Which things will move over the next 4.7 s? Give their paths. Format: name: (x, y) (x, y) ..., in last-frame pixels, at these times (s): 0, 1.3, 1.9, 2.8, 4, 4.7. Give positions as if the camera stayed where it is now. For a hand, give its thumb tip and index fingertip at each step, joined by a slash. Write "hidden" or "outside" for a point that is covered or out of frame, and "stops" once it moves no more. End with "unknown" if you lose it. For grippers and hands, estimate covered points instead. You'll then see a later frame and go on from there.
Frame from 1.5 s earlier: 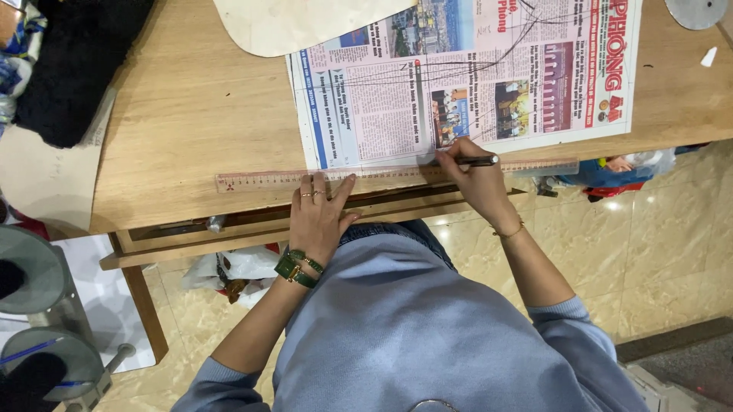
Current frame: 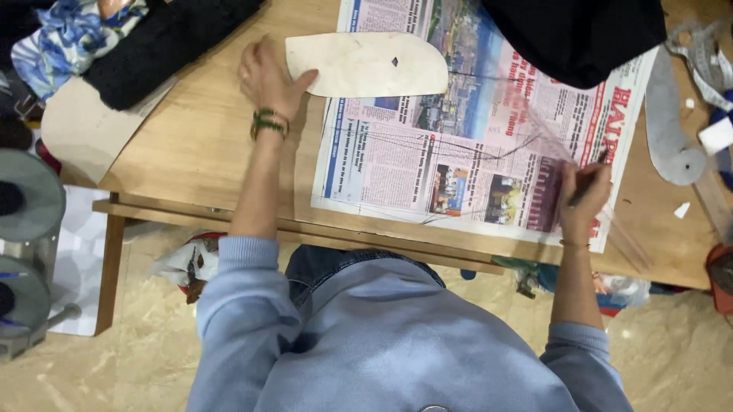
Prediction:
black pen: (586, 183) (437, 136) (411, 150) (407, 153) stops
clear ruler with red markings: (578, 177) (569, 157) stops
cream curved pattern template: (366, 64) (390, 159) (381, 177) stops
left hand: (316, 73)/(265, 39) (357, 164)/(357, 143) (335, 217)/(331, 186) (338, 220)/(327, 186) stops
right hand: (568, 161)/(579, 170) (401, 153)/(420, 136) (382, 170)/(399, 153) stops

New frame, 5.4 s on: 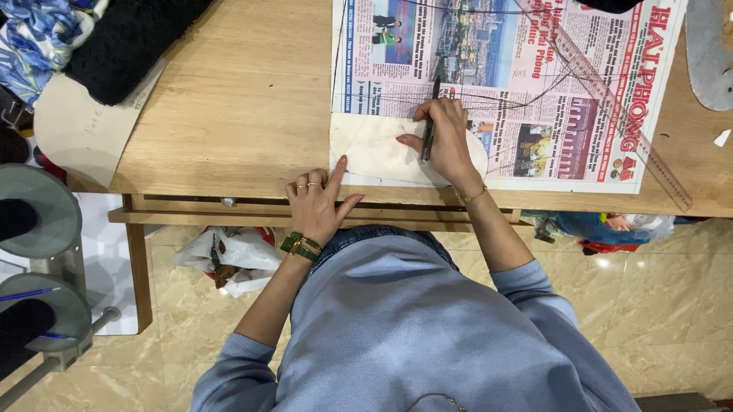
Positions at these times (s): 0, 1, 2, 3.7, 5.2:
black pen: (431, 120) (484, 121) (643, 112) hidden hidden
cream curved pattern template: (408, 150) (455, 144) outside stops
large black cloth: (613, 6) (613, 6) (613, 6) hidden outside
left hand: (362, 198)/(345, 160) (352, 182)/(337, 150) (326, 136)/(305, 114) (313, 136)/(295, 115) (322, 159)/(302, 142)
right hand: (399, 142)/(418, 121) (456, 121)/(478, 121) (636, 102)/(646, 103) unknown

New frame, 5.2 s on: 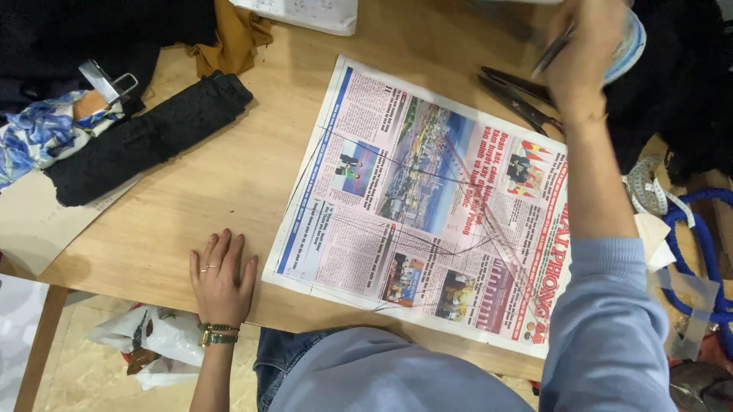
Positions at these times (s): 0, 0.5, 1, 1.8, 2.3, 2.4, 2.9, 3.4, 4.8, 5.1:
black pen: hidden (387, 217) (318, 261) (565, 251) (559, 255) stops
newspaper sheet with Vingroup logos: hidden (373, 132) (327, 174) (305, 194) (336, 218) (337, 216) (306, 218) (349, 265) stops
large tailor scissors with reddish handles: (529, 111) (529, 111) (529, 111) (529, 111) (521, 107) (516, 105) (585, 99) (588, 312) (525, 354) (516, 345)
left hand: (256, 257)/(242, 238) (254, 260)/(240, 241) (260, 270)/(265, 254) (229, 283)/(227, 290) (292, 347)/(286, 349) (295, 348)/(290, 350) (274, 348)/(271, 346) (443, 334)/(419, 298) (430, 301)/(439, 281) (431, 306)/(443, 286)

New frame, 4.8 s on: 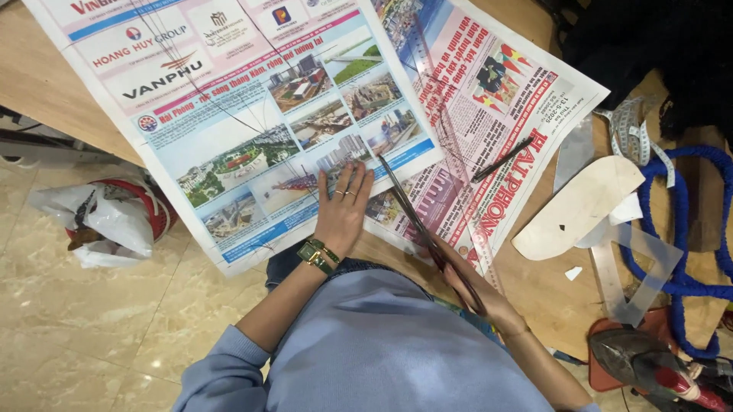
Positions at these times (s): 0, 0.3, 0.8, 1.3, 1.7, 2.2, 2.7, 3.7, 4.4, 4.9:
newspaper sheet with Vingroup logos: (238, 78) (238, 78) (238, 78) (255, 91) (263, 96) (276, 94) (304, 109) (301, 90) outside outside
large tailor scissors with reddish handles: (429, 235) (423, 226) (419, 224) (403, 201) (393, 182) (371, 109) outside (522, 19) (521, 28) (521, 28)
left hand: (359, 197)/(371, 173) (359, 203)/(375, 181) (365, 204)/(379, 183) (377, 216)/(388, 198) (384, 231)/(395, 211) (392, 243)/(406, 224) (405, 261)/(419, 243) (254, 219)/(208, 210) (203, 181)/(206, 182) (143, 31)/(129, 7)
right hand: (443, 271)/(426, 233) (437, 258)/(423, 222) (425, 248)/(416, 220) (413, 215)/(399, 205) (393, 190)/(388, 187) (364, 117)/(374, 120) outside/(347, 24) (513, 54)/(538, 31) (359, 17)/(382, 8) outside

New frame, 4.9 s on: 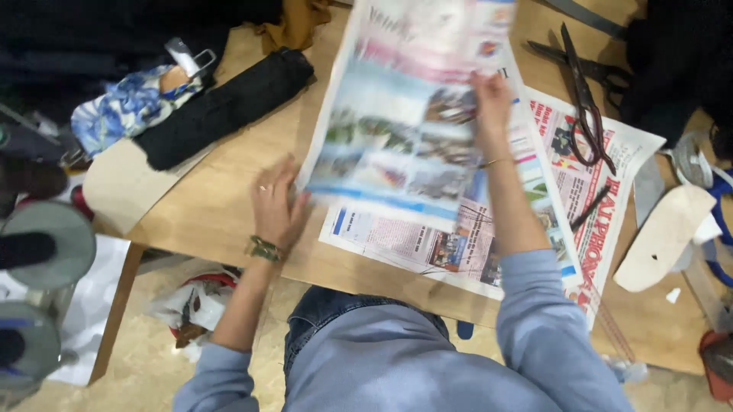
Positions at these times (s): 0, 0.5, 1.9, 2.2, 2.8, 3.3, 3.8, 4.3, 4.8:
Hai Phong newspaper sheet with red masthead: (481, 217) (481, 217) (481, 217) (481, 217) (474, 170) (475, 173) (476, 175) (479, 179) (474, 188)
newspaper sheet with Vingroup logos: (412, 69) (668, 77) (604, 102) stops
narrow newspaper strip with DOJI logo: (538, 189) (538, 189) (384, 83) (314, 67) (328, 81) (330, 85) (333, 87) (334, 97) (334, 97)
left hand: (308, 186)/(297, 172) (285, 110)/(279, 90) (350, 142)/(349, 123) (286, 133)/(282, 115) (290, 147)/(289, 122) (298, 154)/(299, 132) (302, 159)/(300, 131) (306, 166)/(299, 131) (310, 171)/(301, 133)
right hand: (477, 73)/(482, 75) (731, 130)/(728, 115) (407, 94)/(413, 82) (383, 101)/(379, 89) (362, 163)/(355, 161) (365, 163)/(352, 157) (363, 161)/(348, 154) (390, 83)/(392, 61) (404, 76)/(412, 59)

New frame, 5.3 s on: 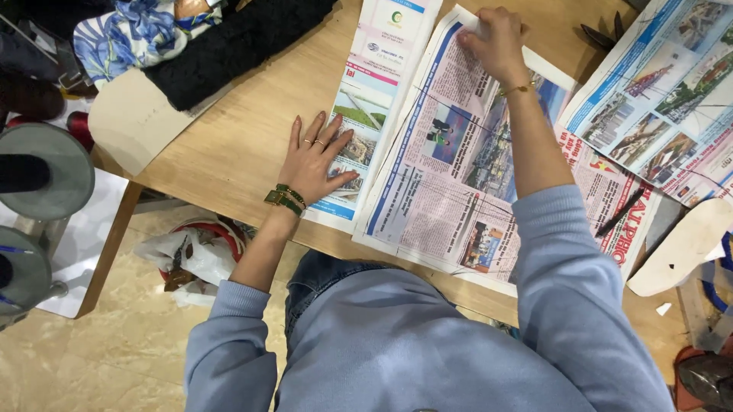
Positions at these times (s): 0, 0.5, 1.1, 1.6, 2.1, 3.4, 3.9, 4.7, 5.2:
narrow newspaper strip with DOJI logo: (373, 76) (373, 76) (373, 76) (373, 76) (362, 84) (367, 81) (370, 96) (374, 81) (374, 81)
left hand: (358, 175)/(351, 132) (357, 177)/(348, 136) (357, 178)/(349, 135) (357, 180)/(350, 136) (405, 81)/(409, 67) (419, 65)/(415, 57) (413, 71)/(401, 37) (373, 178)/(374, 149) (374, 181)/(377, 153)
right hand: (459, 34)/(476, 33) (382, 187)/(387, 155) (362, 233)/(372, 186) (362, 232)/(371, 188) (362, 231)/(371, 188) (370, 230)/(376, 187) (403, 199)/(422, 157) (386, 255)/(371, 238) (421, 253)/(412, 233)

